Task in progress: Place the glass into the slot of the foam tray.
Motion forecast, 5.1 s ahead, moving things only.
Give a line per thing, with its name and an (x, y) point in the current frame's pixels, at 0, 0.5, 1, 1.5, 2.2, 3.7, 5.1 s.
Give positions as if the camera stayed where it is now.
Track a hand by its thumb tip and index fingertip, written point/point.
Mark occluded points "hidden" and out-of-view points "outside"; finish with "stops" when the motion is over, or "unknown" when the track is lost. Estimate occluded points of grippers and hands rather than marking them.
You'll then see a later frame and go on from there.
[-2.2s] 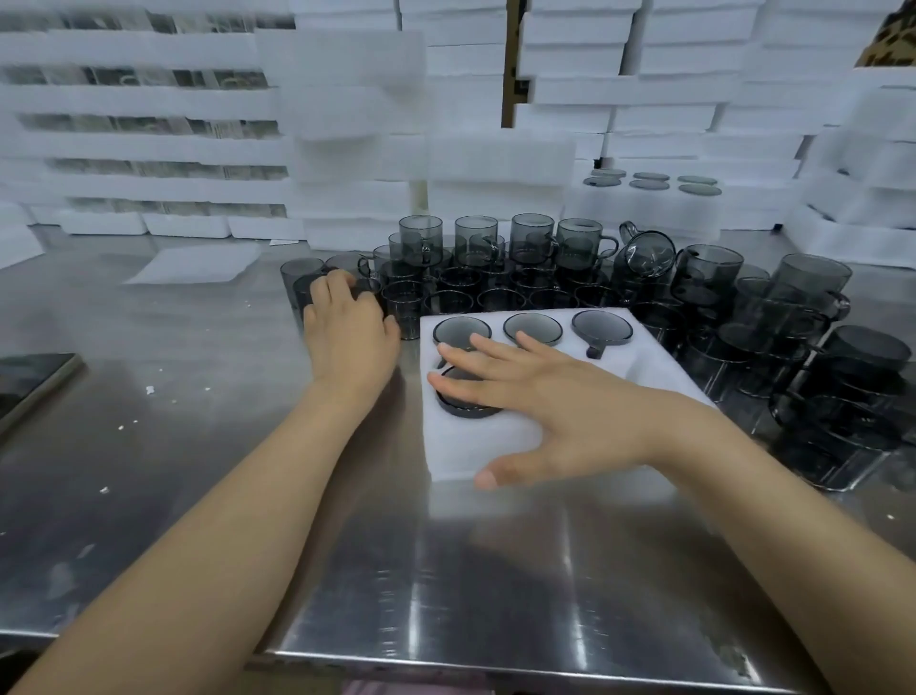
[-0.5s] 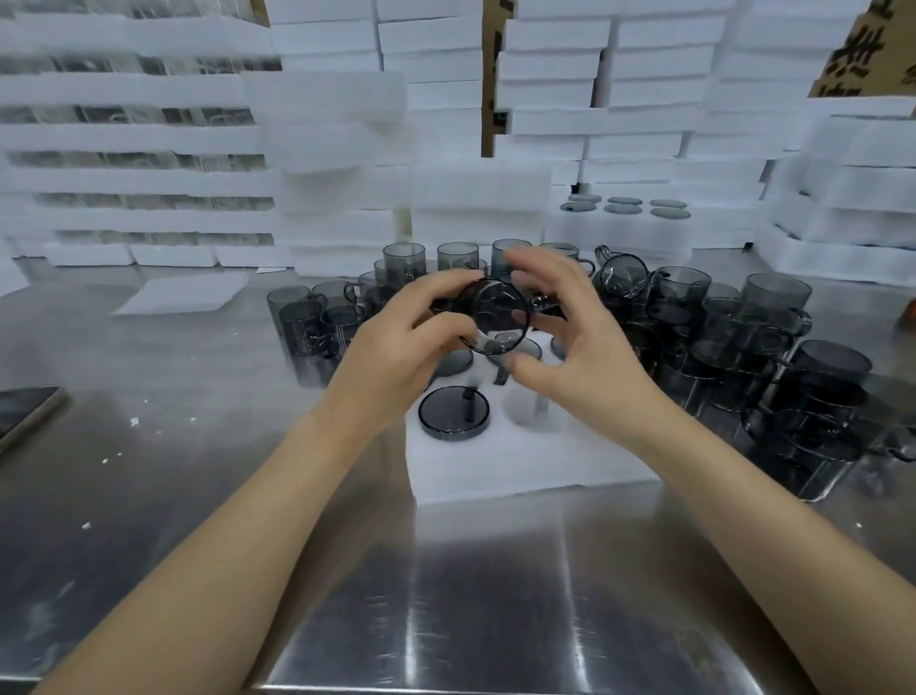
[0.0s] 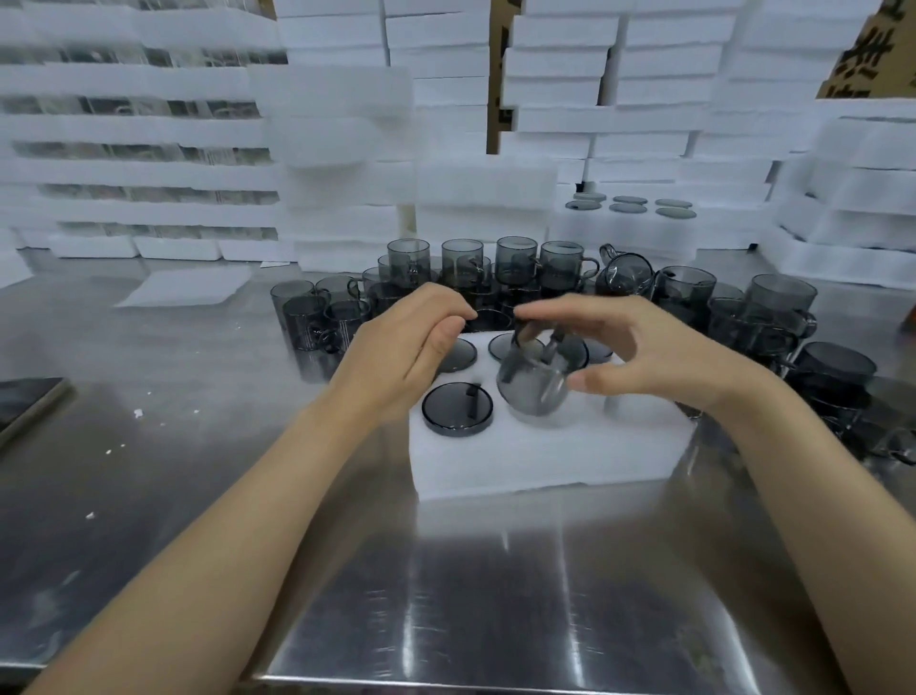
smoked glass mug: (537, 373) (542, 390) (534, 407) (541, 403) stops
smoked glass mug: hidden hidden (346, 325) (427, 273) (507, 325) (547, 343) (630, 308)
left hand: (455, 307)/(472, 309) (418, 292)/(431, 297) (347, 330)/(340, 313) (400, 299)/(422, 291) (475, 332)/(475, 280) (513, 340)/(500, 343) (465, 304)/(468, 292)
right hand: (559, 385)/(511, 317) (538, 347)/(502, 303) (498, 442)/(459, 370) (522, 335)/(523, 265) (525, 359)/(523, 333) (541, 341)/(521, 313) (598, 290)/(639, 298)

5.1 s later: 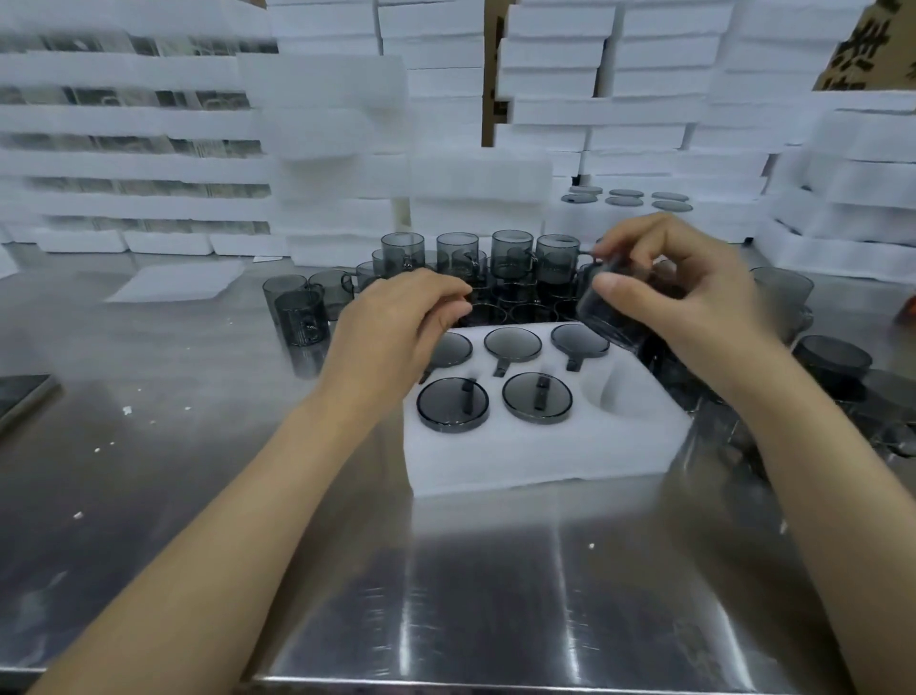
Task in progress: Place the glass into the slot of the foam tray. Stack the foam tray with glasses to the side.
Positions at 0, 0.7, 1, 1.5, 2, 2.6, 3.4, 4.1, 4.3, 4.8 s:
white foam tray: (538, 411) (538, 411) (538, 411) (538, 411) (538, 411) (538, 411) (490, 345) (531, 266) (510, 257) (675, 115)
smoked glass mug: (537, 397) (537, 397) (537, 397) (537, 397) (537, 397) (537, 397) (484, 345) (529, 277) (511, 267) (672, 87)
smoked glass mug: (627, 301) (619, 379) (625, 379) (622, 385) (604, 402) (612, 393) (573, 335) (620, 277) (598, 270) (763, 91)
left hand: (460, 298)/(463, 285) (454, 301)/(460, 308) (456, 303)/(460, 313) (461, 308)/(462, 318) (451, 304)/(447, 323) (408, 308)/(379, 339) (372, 285)/(388, 312) (429, 259)/(446, 263) (389, 242)/(423, 247) (437, 299)/(468, 323)
right hand: (595, 283)/(637, 291) (565, 391)/(608, 376) (588, 348)/(605, 346) (594, 319)/(586, 335) (542, 333)/(530, 294) (556, 308)/(543, 274) (581, 284)/(572, 273) (641, 242)/(619, 221) (620, 260)/(592, 251) (760, 92)/(776, 102)

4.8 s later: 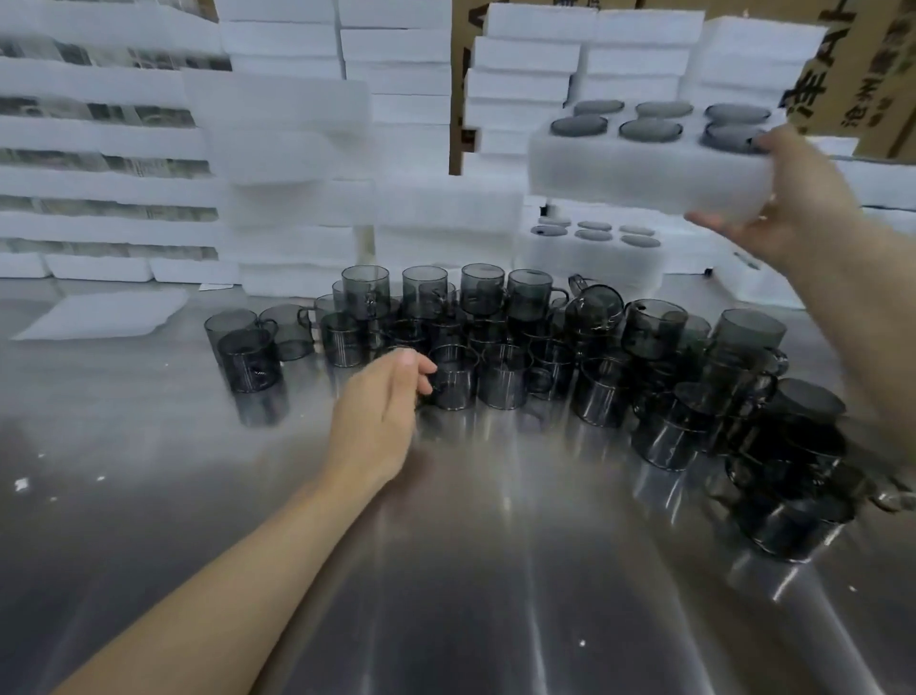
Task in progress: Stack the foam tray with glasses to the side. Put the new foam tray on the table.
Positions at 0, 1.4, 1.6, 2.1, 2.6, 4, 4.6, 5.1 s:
white foam tray: (655, 160) (596, 218) stops
white foam tray: (447, 202) (447, 202) (447, 202) (420, 183) (446, 470) (466, 482) stops
smoked glass mug: (250, 360) (250, 360) (250, 360) (250, 360) (250, 360) (250, 360) (264, 358) (467, 362)
left hand: (402, 348)/(438, 372) (426, 376)/(448, 393) (428, 372)/(445, 392) (447, 402)/(455, 395) (284, 342)/(295, 338) (333, 388)/(330, 395) (283, 367)/(273, 329) (427, 365)/(462, 337)
right hand: (735, 140)/(749, 149) (544, 187)/(523, 158) (476, 207)/(469, 168) (494, 190)/(467, 167) (576, 522)/(504, 478) (513, 375)/(494, 376) (518, 395)/(500, 397) (479, 426)/(484, 301)

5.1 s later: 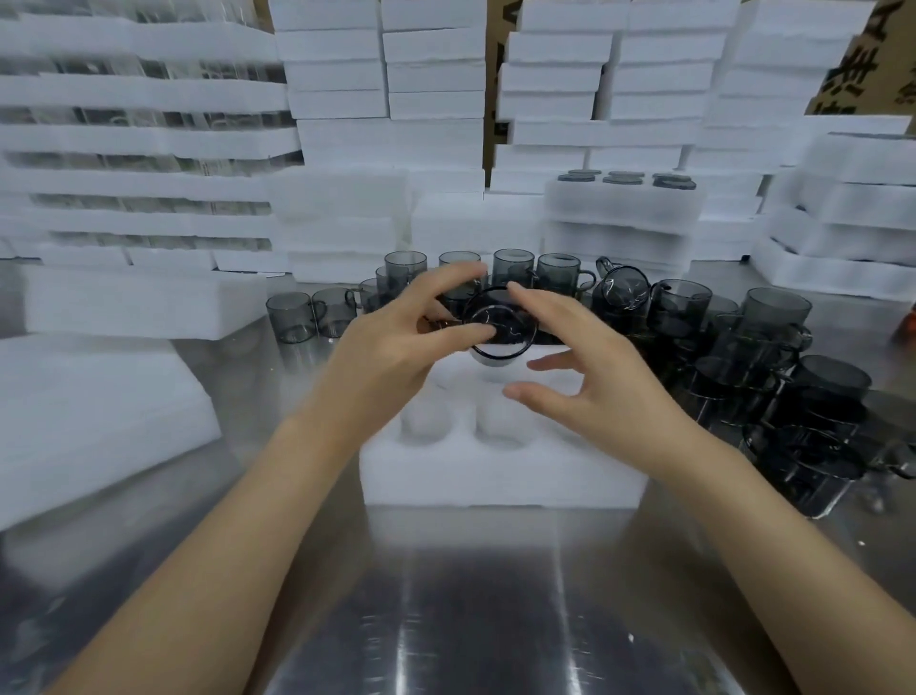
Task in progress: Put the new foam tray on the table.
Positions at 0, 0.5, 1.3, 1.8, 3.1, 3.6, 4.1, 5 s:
smoked glass mug: (497, 325) (503, 340) (431, 345) (419, 357) (420, 362) (426, 369) stops
smoked glass mug: (291, 317) (291, 317) (291, 317) (291, 317) (292, 307) (464, 297) (467, 310) (344, 316)
left hand: (462, 330)/(493, 305) (450, 331)/(456, 316) (424, 321)/(403, 318) (411, 312)/(412, 340) (295, 316)/(305, 292) (422, 319)/(454, 320) (481, 360)/(466, 282) (301, 336)/(362, 301)
right hand: (507, 382)/(512, 271) (508, 375)/(510, 291) (467, 348)/(441, 342) (431, 378)/(411, 339) (408, 395)/(399, 356) (493, 311)/(496, 252) (481, 316)/(477, 280) (474, 306)/(459, 287)

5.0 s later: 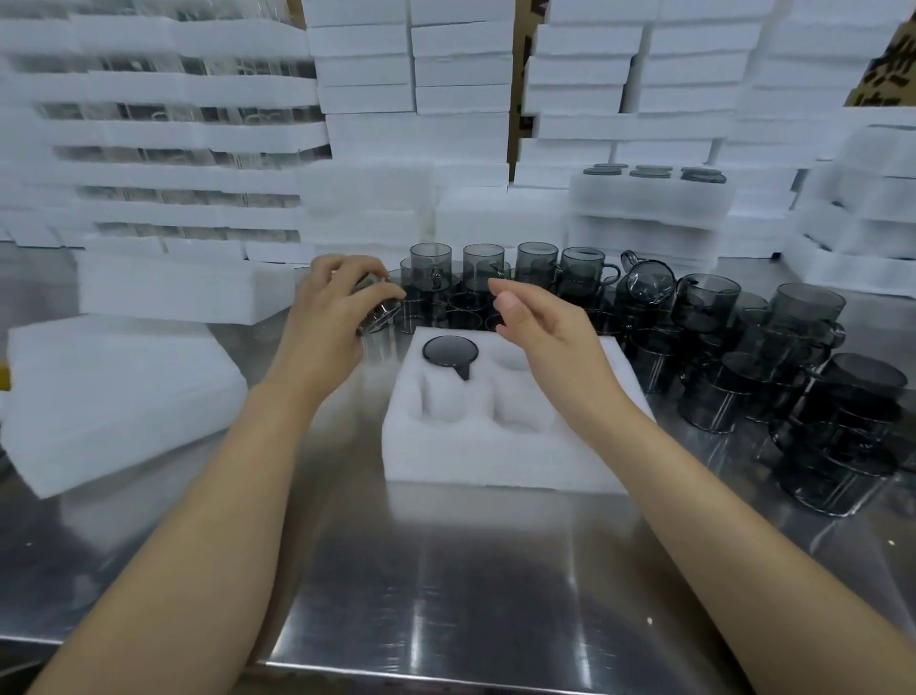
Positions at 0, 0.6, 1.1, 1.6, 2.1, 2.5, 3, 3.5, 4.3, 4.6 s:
smoked glass mug: (372, 304) (409, 271) (463, 293) (462, 299) (515, 297) (514, 333) (514, 355) stops
smoked glass mug: (365, 300) (365, 300) (365, 300) (365, 300) (365, 300) (365, 300) (365, 300) (367, 310) (483, 280) (489, 307)
left hand: (331, 322)/(390, 290) (434, 305)/(415, 232) (475, 331)/(460, 257) (494, 345)/(471, 252) (403, 264)/(420, 260) (379, 286)/(402, 282) (354, 328)/(357, 307) (379, 329)/(370, 298) (478, 310)/(466, 308) (469, 313)/(460, 272)
right hand: (501, 295)/(486, 277) (494, 318)/(474, 302) (487, 318)/(491, 276) (492, 336)/(467, 293) (514, 295)/(518, 294) (527, 325)/(509, 332) (482, 358)/(485, 307) (473, 379)/(480, 333) (493, 331)/(526, 239) (481, 343)/(504, 272)

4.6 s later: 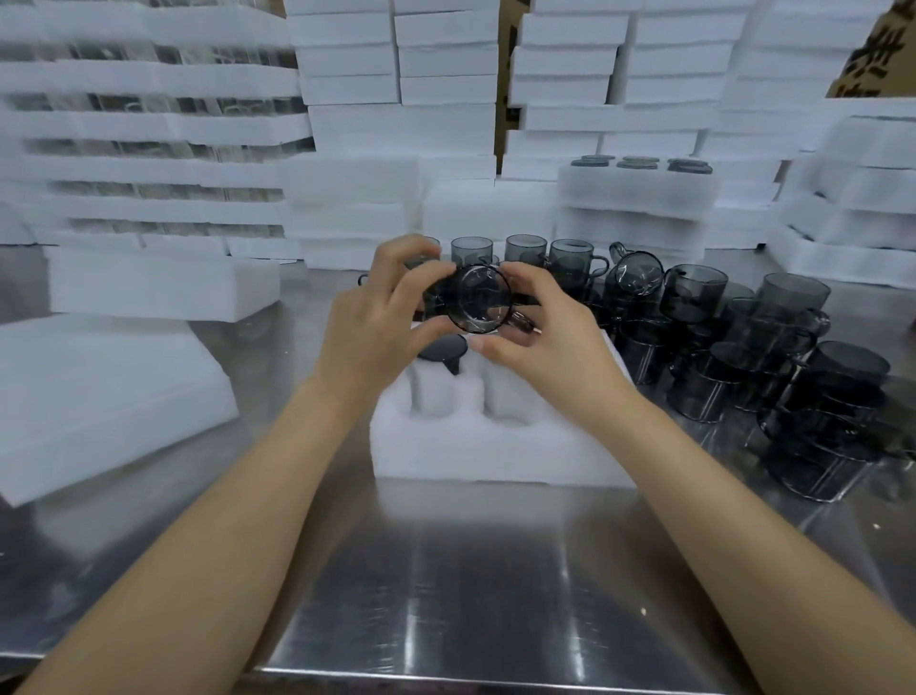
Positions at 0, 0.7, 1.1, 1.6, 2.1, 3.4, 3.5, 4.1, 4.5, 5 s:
smoked glass mug: (477, 297) (460, 310) (382, 250) (377, 251) (474, 301) (565, 303) (568, 323) (580, 341) (576, 349) (576, 349)
left hand: (457, 305)/(447, 264) (473, 341)/(478, 248) (374, 266)/(385, 219) (398, 279)/(378, 217) (480, 331)/(478, 259) (458, 287)/(481, 283) (459, 286)/(482, 289) (461, 294)/(481, 304) (462, 296)/(480, 308) (460, 295)/(477, 311)
right hand: (470, 336)/(492, 263) (468, 350)/(475, 262) (475, 335)/(489, 240) (476, 339)/(461, 280) (477, 346)/(456, 276) (552, 313)/(567, 252) (553, 321)/(559, 270) (566, 347)/(551, 298) (544, 310)/(550, 264) (587, 306)/(582, 331)

